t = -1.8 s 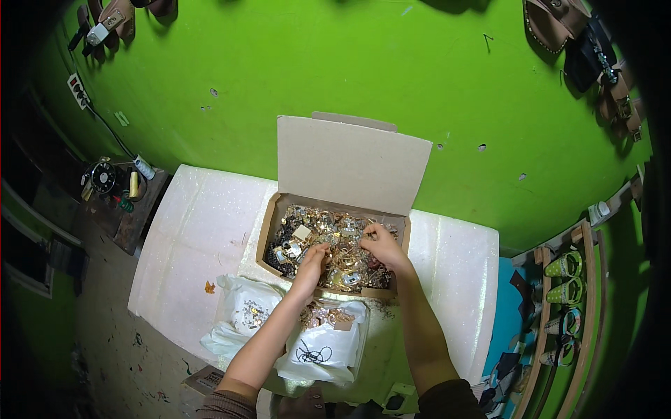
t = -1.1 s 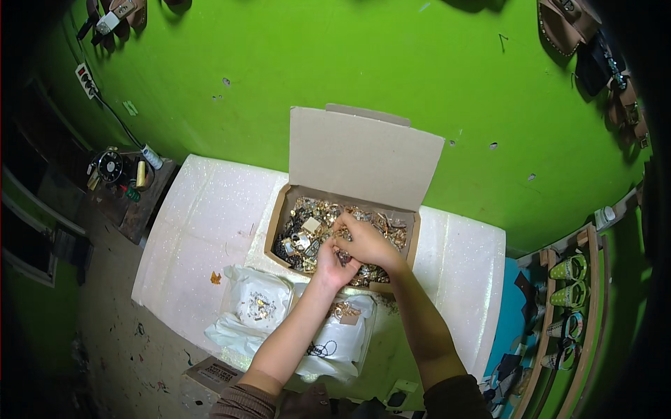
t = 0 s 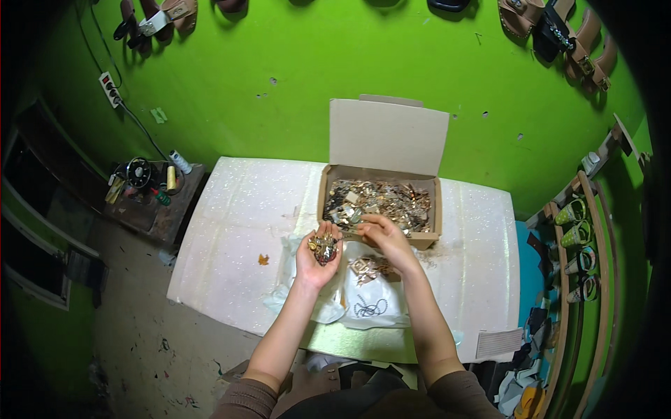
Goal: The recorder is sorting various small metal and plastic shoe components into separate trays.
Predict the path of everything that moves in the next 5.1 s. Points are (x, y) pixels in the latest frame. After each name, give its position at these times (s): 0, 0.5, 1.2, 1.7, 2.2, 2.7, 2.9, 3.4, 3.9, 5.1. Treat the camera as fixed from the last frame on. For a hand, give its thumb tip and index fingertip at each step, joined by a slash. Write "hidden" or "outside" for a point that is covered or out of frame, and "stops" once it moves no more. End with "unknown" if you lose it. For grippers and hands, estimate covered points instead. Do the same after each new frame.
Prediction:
handful of small metal buckles and ornaments: (323, 248) (290, 275) (298, 269) (304, 273) (312, 285) (301, 282) (299, 277) (307, 287) (292, 278) (324, 300)
round reddish-brown buckle: hidden hidden hidden hidden (318, 291) (307, 289) (305, 286) hidden hidden (339, 292)
left hand: (313, 232)/(322, 224) (283, 259)/(293, 252) (290, 256)/(299, 251) (295, 263)/(304, 253) (302, 274)/(307, 263) (293, 271)/(300, 261) (292, 266)/(300, 256) (302, 271)/(317, 263) (288, 266)/(299, 258) (316, 289)/(325, 279)
right hand: (367, 227)/(362, 219) (301, 274)/(298, 263) (293, 264)/(292, 257) (315, 265)/(314, 256) (383, 293)/(382, 288) (384, 300)/(382, 296) (362, 303)/(360, 297) (309, 307)/(310, 300) (296, 287)/(297, 283) (349, 302)/(349, 295)

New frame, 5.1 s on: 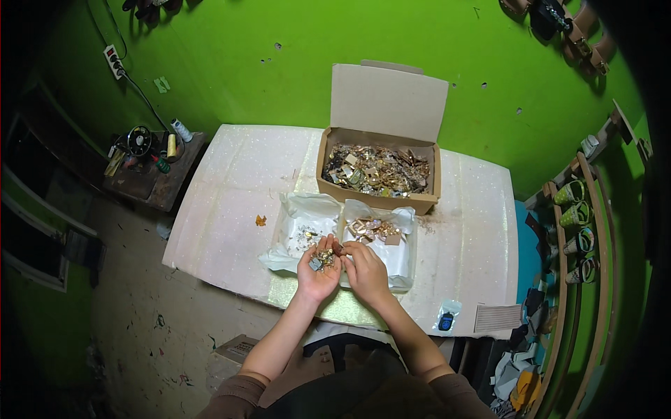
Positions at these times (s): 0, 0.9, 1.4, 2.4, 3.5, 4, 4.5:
handful of small metal buckles and ornaments: (322, 260) (353, 273) (329, 255) (285, 246) (319, 247) (329, 257) (327, 261)
round reddish-brown buckle: (338, 249) (376, 264) (391, 231) stops
left hand: (314, 249)/(324, 238) (343, 262)/(354, 252) (323, 243)/(330, 233) (283, 230)/(298, 226) (314, 232)/(323, 227) (321, 244)/(329, 235) (318, 250)/(327, 238)
right hand: (347, 260)/(348, 253) (380, 265)/(378, 257) (389, 237)/(389, 234) (296, 248)/(297, 241) (373, 265)/(375, 267) (368, 273)/(370, 271) (344, 266)/(344, 257)

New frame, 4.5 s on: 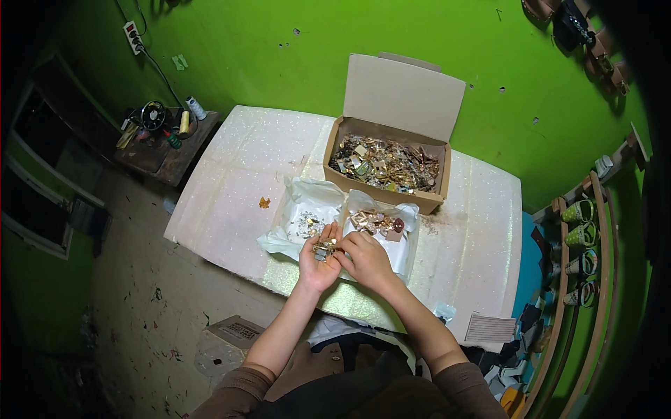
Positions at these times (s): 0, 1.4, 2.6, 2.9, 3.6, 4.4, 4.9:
handful of small metal buckles and ornaments: (324, 248) (268, 217) (270, 220) (272, 220) (289, 224) (280, 220) (289, 225)
left hand: (317, 236)/(327, 225) (264, 205)/(276, 197) (270, 208)/(285, 199) (269, 207)/(283, 199) (283, 210)/(297, 203) (276, 207)/(287, 199) (282, 215)/(291, 204)
right hand: (340, 255)/(341, 246) (313, 223)/(315, 219) (265, 229)/(267, 219) (274, 227)/(279, 222) (302, 222)/(305, 218) (316, 227)/(318, 222) (295, 231)/(297, 223)

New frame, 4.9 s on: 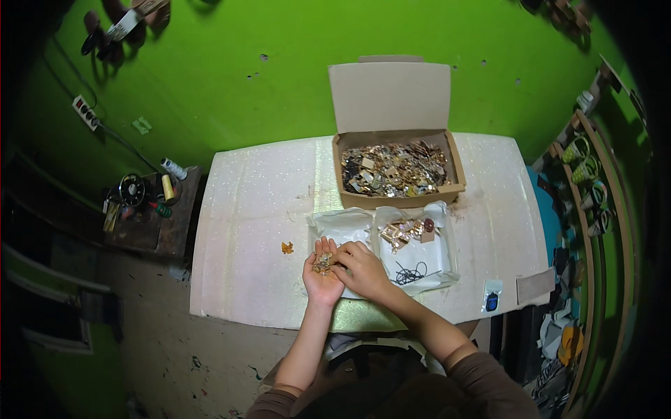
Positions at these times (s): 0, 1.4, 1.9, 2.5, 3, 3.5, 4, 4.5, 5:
handful of small metal buckles and ornaments: (324, 263) (358, 277) (345, 259) (331, 251) (331, 255) (327, 261) (315, 262) (324, 254) (341, 259)
left hand: (314, 255)/(319, 242) (344, 271)/(344, 256) (332, 250)/(336, 236) (322, 238)/(330, 228) (323, 241)/(337, 232) (320, 245)/(336, 236) (309, 247)/(322, 238) (318, 239)/(333, 233) (327, 238)/(341, 238)
right hand: (337, 269)/(336, 260) (421, 221)/(417, 218) (415, 233)/(408, 228) (348, 262)/(349, 254) (341, 260)/(342, 243) (334, 265)/(333, 253) (348, 254)/(347, 249) (359, 239)/(348, 236) (349, 244)/(341, 242)

